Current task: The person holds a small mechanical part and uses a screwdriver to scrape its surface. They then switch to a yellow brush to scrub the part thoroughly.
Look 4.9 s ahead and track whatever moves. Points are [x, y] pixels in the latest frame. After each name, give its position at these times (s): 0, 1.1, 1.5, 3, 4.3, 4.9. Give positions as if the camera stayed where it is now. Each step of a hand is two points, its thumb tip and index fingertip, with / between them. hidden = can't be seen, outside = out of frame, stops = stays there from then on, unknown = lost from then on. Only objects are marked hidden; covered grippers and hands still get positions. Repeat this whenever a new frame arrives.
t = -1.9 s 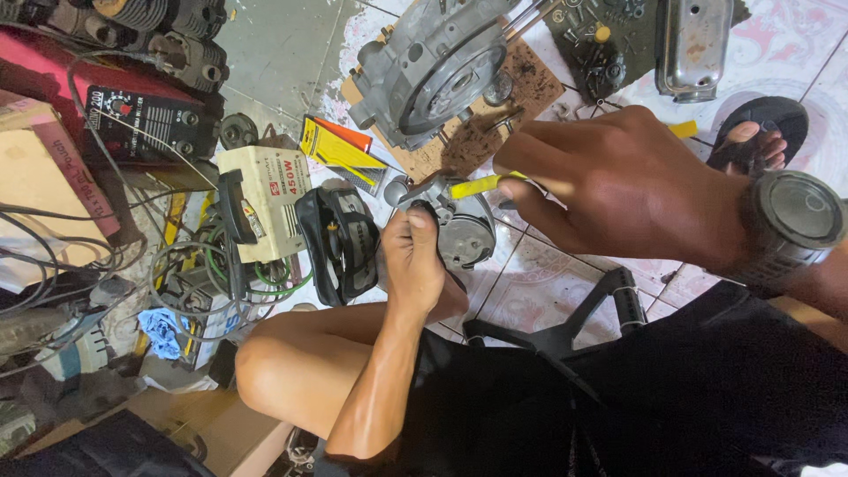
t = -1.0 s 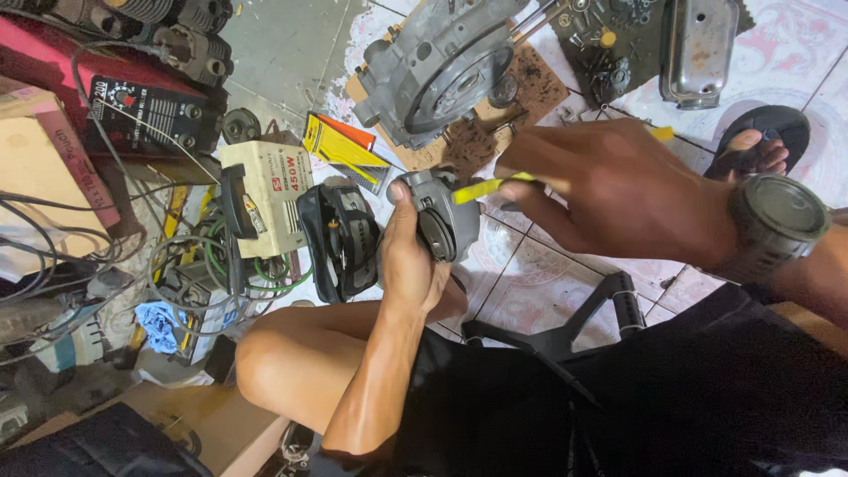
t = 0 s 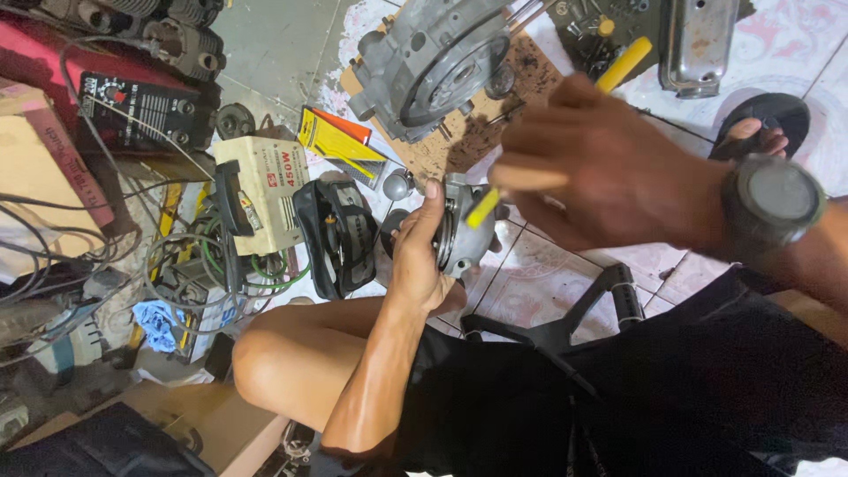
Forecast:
yellow-handled brush: [558, 133] [540, 178] [532, 191] [563, 146] [570, 127] [548, 174]
left hand: [435, 184]/[487, 196] [437, 188]/[465, 212] [439, 185]/[474, 194] [443, 188]/[486, 202] [433, 182]/[487, 193] [454, 192]/[478, 198]
right hand: [514, 188]/[514, 188] [500, 238]/[507, 244] [488, 253]/[485, 253] [505, 199]/[532, 218] [520, 178]/[530, 186] [507, 231]/[510, 237]

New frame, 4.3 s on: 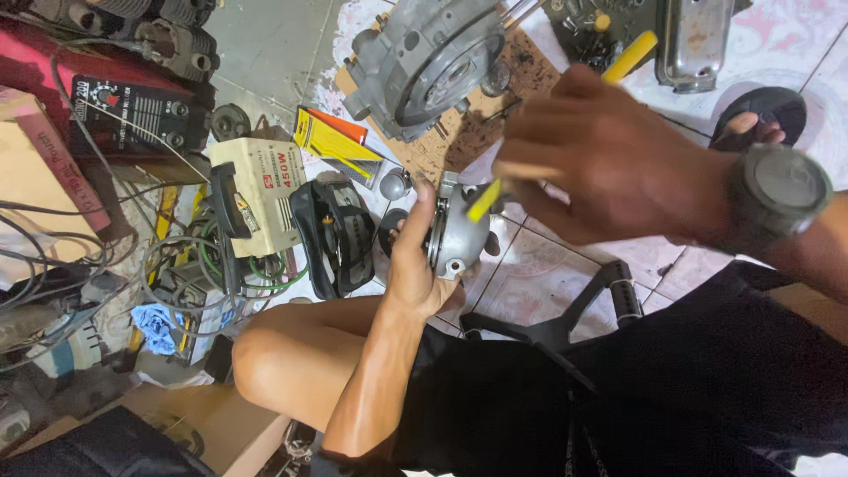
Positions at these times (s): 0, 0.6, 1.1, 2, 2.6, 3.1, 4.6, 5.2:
small rounded gray metal part: [460, 231] [456, 226] [465, 225] [458, 221] [457, 222] [458, 218] [447, 215] [449, 208]
yellow-handled brush: [562, 127] [540, 175] [569, 120] [543, 169] [537, 182] [563, 133] [576, 109] [544, 164]
left hand: [426, 184]/[481, 194] [447, 193]/[471, 198] [449, 198]/[484, 188] [446, 191]/[465, 184] [445, 191]/[462, 183] [435, 191]/[476, 180] [416, 183]/[471, 176] [417, 178]/[453, 170]
right hand: [512, 179]/[522, 187] [500, 233]/[504, 239] [516, 171]/[520, 176] [500, 225]/[509, 236] [494, 239]/[501, 239] [516, 188]/[517, 195] [519, 155]/[537, 165] [495, 225]/[506, 235]

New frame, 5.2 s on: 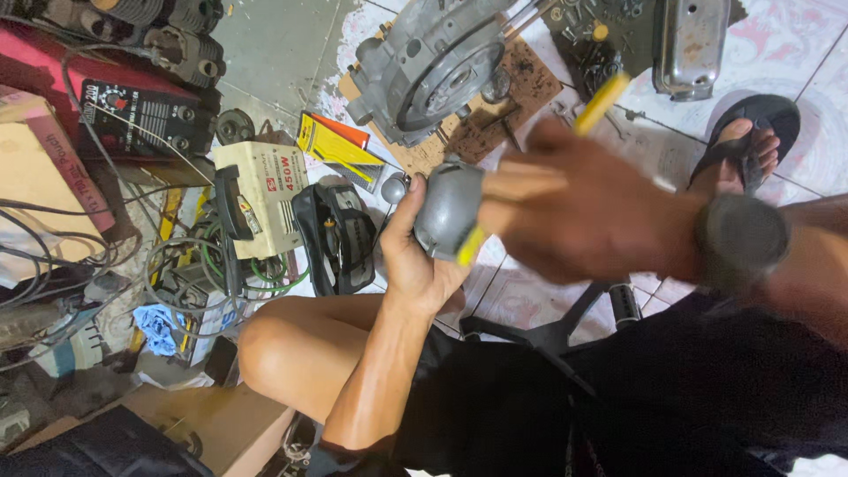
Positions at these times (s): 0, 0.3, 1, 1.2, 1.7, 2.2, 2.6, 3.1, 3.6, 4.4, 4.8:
yellow-handled brush: [542, 168] [543, 171] [537, 176] [565, 118] [545, 173] [571, 127] [571, 125] [551, 179] [573, 127] [559, 160] [548, 174]
left hand: [418, 181]/[453, 174] [419, 180]/[462, 169] [415, 177]/[455, 166] [413, 178]/[461, 169] [418, 188]/[461, 175] [415, 195]/[451, 181] [406, 204]/[448, 183] [418, 210]/[454, 160] [412, 203]/[460, 171] [422, 209]/[444, 169] [421, 210]/[444, 187]
right hand: [494, 227]/[505, 237] [496, 222]/[517, 230] [489, 225]/[517, 232] [507, 167]/[529, 178] [500, 226]/[522, 233] [505, 187]/[529, 187] [511, 180]/[533, 183] [502, 235]/[532, 243] [507, 188]/[534, 191] [510, 217]/[510, 219] [501, 232]/[510, 236]

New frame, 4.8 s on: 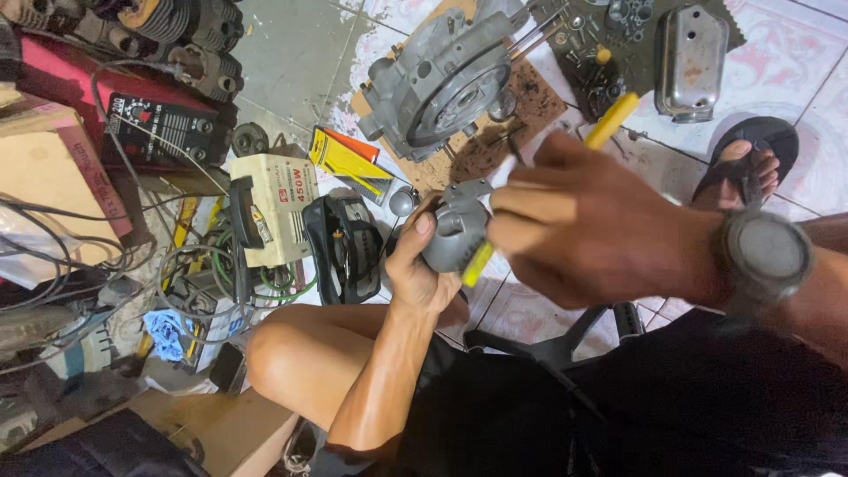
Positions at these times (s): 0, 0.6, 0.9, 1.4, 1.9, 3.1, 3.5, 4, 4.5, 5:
small rounded gray metal part: [457, 228] [456, 232] [454, 234] [458, 234] [459, 239] [451, 232] [459, 231] [446, 228] [443, 229] [442, 220]
yellow-handled brush: [550, 188] [559, 169] [563, 160] [551, 188] [565, 150] [555, 166] [547, 177] [550, 162] [563, 127] [559, 139]
left hand: [429, 220]/[451, 199] [427, 228]/[448, 199] [424, 225]/[452, 202] [430, 232]/[454, 212] [429, 235]/[454, 210] [417, 229]/[443, 199] [424, 228]/[446, 203] [408, 226]/[437, 187] [401, 225]/[440, 192] [398, 212]/[433, 180]
right hand: [505, 242]/[513, 246] [518, 207]/[522, 223] [510, 209]/[520, 208] [509, 241]/[509, 241] [509, 201]/[528, 189] [505, 189]/[517, 196] [498, 202]/[515, 208] [504, 185]/[505, 188] [518, 144]/[515, 141] [513, 161]/[518, 167]

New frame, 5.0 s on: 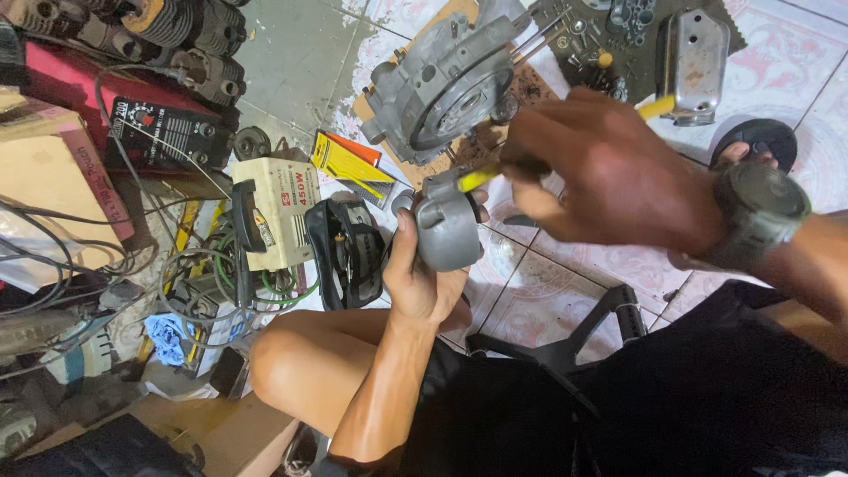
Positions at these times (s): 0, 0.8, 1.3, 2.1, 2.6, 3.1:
small rounded gray metal part: [448, 224] [470, 219] [475, 216] [455, 212] stops
yellow-handled brush: [566, 143] [564, 125] [547, 129] [569, 132] [595, 96] [581, 110]
left hand: [404, 217]/[438, 185] [445, 227]/[461, 173] [472, 234]/[454, 179] [490, 222]/[435, 182] [495, 224]/[435, 187] [501, 224]/[443, 183]
right hand: [520, 165]/[525, 172] [514, 152]/[512, 149] [517, 165]/[510, 166] [534, 171]/[524, 182] [537, 136]/[544, 152] [542, 169]/[509, 174]

